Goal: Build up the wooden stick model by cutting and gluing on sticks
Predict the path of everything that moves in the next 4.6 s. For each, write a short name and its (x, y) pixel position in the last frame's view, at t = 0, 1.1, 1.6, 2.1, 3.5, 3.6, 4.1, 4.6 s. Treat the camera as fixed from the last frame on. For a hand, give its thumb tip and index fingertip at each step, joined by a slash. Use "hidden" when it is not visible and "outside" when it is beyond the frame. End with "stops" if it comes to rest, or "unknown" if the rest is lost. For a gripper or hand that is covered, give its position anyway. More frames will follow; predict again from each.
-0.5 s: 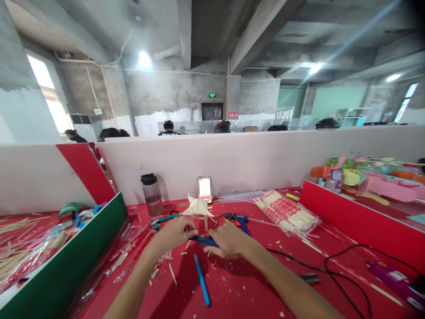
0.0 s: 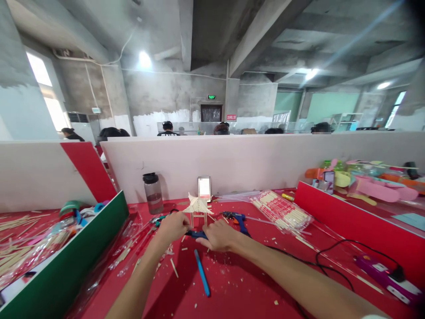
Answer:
blue ratchet cutter: (202, 236) (220, 240) (230, 258) (228, 251) stops
wooden stick pavilion model: (198, 208) (198, 208) (198, 208) (200, 204) (199, 198) (199, 198) (200, 201) (198, 202)
short wooden stick piece: (184, 237) (183, 229) (197, 213) hidden hidden hidden hidden hidden
left hand: (188, 227)/(189, 230) (184, 233)/(180, 234) (201, 214)/(195, 224) (196, 207)/(194, 216) (195, 206)/(196, 209) (195, 206)/(196, 209) (195, 204)/(197, 207) (194, 204)/(197, 205)
right hand: (197, 240)/(206, 234) (220, 244)/(227, 236) (219, 243)/(223, 234) (206, 206)/(205, 205) stops

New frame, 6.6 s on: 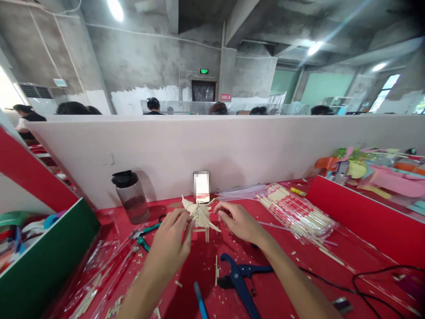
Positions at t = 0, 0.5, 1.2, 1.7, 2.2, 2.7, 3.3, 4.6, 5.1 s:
left hand: (192, 224)/(194, 228) (199, 229)/(198, 234) (197, 228)/(195, 235) (192, 226)/(195, 227) (194, 227)/(199, 226) (192, 229)/(204, 222) (193, 227)/(204, 223) (197, 225)/(200, 228) (190, 219)/(192, 217)
right hand: (220, 213)/(216, 216) (214, 218)/(209, 218) (207, 220)/(208, 220) (207, 220)/(209, 220) (210, 217)/(208, 219) (211, 219)/(208, 219) (213, 218)/(208, 219) (213, 216)/(208, 218) (248, 235)/(255, 233)

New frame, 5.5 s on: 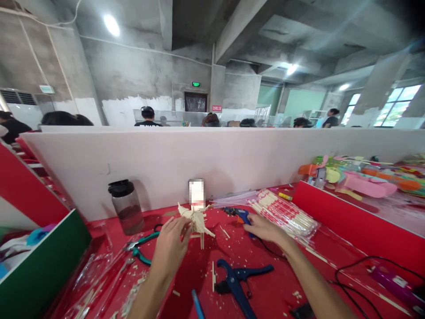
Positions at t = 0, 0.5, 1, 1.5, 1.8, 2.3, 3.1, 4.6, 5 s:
blue hot glue gun: (241, 215) (236, 204) (238, 226) (230, 241) (229, 240) (227, 243) (226, 246) (228, 267) (247, 233)
right hand: (244, 227)/(245, 228) (241, 220)/(237, 210) (235, 232)/(230, 235) (224, 243)/(230, 249) (223, 243)/(231, 250) (223, 248)/(226, 251) (221, 250)/(227, 255) (230, 275)/(226, 278) (255, 251)/(245, 253)

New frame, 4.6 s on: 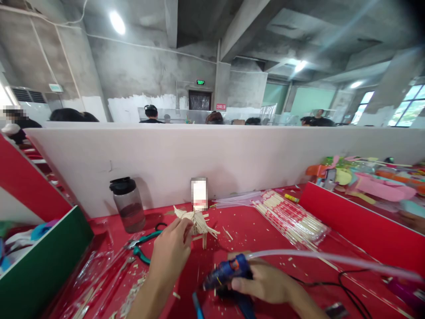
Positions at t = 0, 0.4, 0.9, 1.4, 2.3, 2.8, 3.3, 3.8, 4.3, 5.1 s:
blue hot glue gun: (231, 272) (251, 236) (252, 216) (237, 228) stops
left hand: (187, 231)/(192, 230) (187, 227)/(192, 225) (187, 230)/(195, 228) (193, 232)/(199, 229) (195, 233)/(200, 232) (194, 231)/(197, 228) (188, 227)/(191, 217) (187, 227)/(192, 217) (186, 228)/(192, 218) (194, 231)/(193, 218)
right hand: (233, 280)/(229, 282) (260, 255)/(249, 257) (248, 227)/(250, 230) (241, 236)/(243, 232) (208, 232)/(205, 227) (210, 232)/(205, 226) (204, 226)/(208, 226) stops

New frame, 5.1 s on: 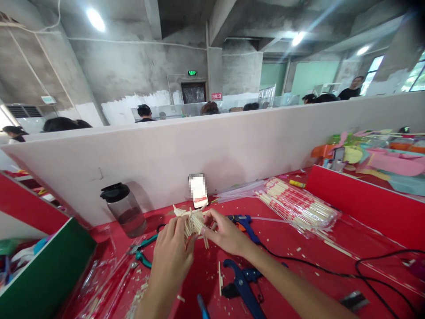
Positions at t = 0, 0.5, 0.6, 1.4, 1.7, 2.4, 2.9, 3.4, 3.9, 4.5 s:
wooden stick pavilion model: (193, 222) (193, 222) (193, 222) (191, 225) (192, 226) (190, 230) stops
left hand: (193, 233)/(190, 219) (190, 232)/(190, 219) (193, 233)/(190, 219) (161, 223)/(167, 218) (152, 223)/(149, 222) (170, 274)/(168, 255) (197, 272)/(191, 246) (193, 248)/(186, 247) (191, 239)/(180, 246) (179, 249)/(173, 255)
right hand: (202, 229)/(205, 225) (202, 229)/(206, 226) (202, 229)/(206, 226) (210, 244)/(204, 226) (216, 246)/(204, 221) (211, 251)/(201, 236) (205, 259)/(201, 233) (201, 247)/(199, 224) (205, 248)/(199, 225) (216, 247)/(207, 227)

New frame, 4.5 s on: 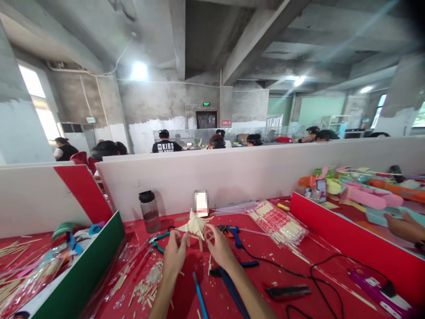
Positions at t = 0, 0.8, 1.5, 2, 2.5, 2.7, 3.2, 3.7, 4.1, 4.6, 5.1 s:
thin wooden stick: (210, 265) (210, 265) (207, 265) (202, 257) (200, 261) (199, 263) (201, 268) (201, 270) (200, 277) (202, 262) (205, 253)
left hand: (187, 234)/(182, 239) (181, 270)/(183, 273) (178, 264)/(184, 267) (196, 257)/(197, 250) (195, 254)/(196, 253) (193, 256)/(195, 259) (192, 268)/(199, 267) (196, 256)/(198, 258) (194, 261)/(199, 268) (202, 263)/(201, 267) (204, 258)/(203, 266)
right hand: (210, 240)/(205, 225) (222, 262)/(214, 254) (213, 263)/(207, 267) (204, 257)/(200, 257) (200, 263)/(198, 261) (199, 266)/(197, 266) (197, 265)/(199, 269) (198, 265)/(198, 264) (197, 268)/(199, 272) (202, 257)/(203, 253) (208, 250)/(209, 250)

